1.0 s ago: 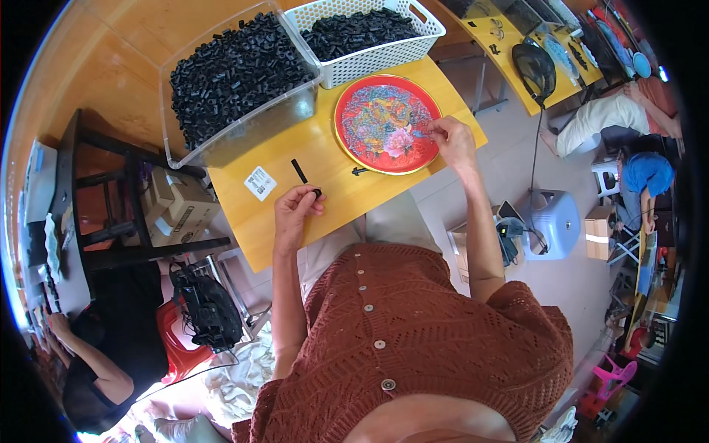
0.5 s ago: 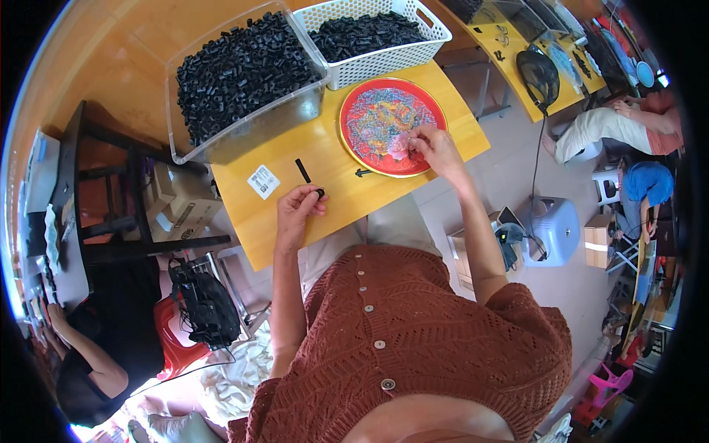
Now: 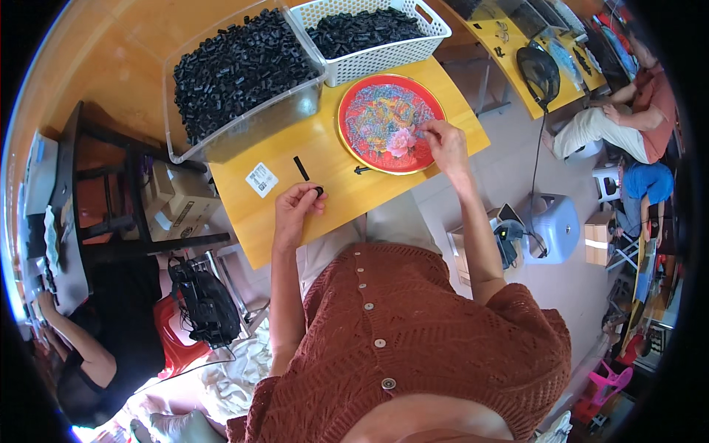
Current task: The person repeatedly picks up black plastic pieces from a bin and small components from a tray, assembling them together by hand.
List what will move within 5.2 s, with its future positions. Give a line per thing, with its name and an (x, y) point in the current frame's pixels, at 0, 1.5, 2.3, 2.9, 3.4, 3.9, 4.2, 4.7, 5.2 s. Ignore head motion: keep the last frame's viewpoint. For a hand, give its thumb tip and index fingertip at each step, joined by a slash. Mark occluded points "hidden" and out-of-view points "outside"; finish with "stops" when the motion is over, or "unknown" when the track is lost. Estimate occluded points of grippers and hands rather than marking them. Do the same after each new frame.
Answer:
small black plastic piece: hidden hidden hidden hidden (268, 66) (326, 165) (324, 178) (323, 183) (327, 186)
tiny metal component: (423, 131) (319, 187) hidden hidden hidden hidden hidden hidden hidden
right hand: (426, 133)/(424, 128) (325, 188)/(324, 182) (295, 65)/(291, 61) (288, 74)/(282, 70) (274, 66)/(270, 63) (329, 166)/(321, 163) (329, 179)/(323, 175) (329, 184)/(326, 180) (332, 184)/(333, 181)

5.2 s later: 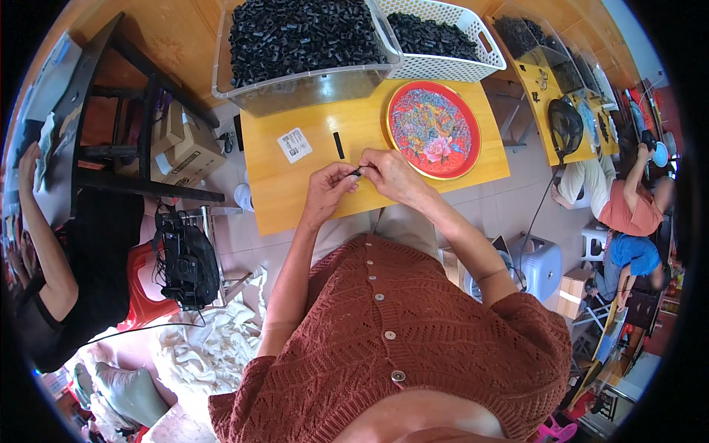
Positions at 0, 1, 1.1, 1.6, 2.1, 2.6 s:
small black plastic piece: (354, 173) (353, 167) (356, 165) (349, 163) stops
left hand: (354, 176)/(357, 173) (356, 171)/(356, 171) (355, 171)/(356, 171) (350, 166)/(350, 165) (346, 160)/(351, 163) (346, 161)/(350, 172)
right hand: (367, 169)/(368, 166) (366, 168)/(367, 162) (366, 171)/(368, 163) (359, 172)/(358, 163) (357, 165)/(361, 156) (352, 166)/(357, 157)

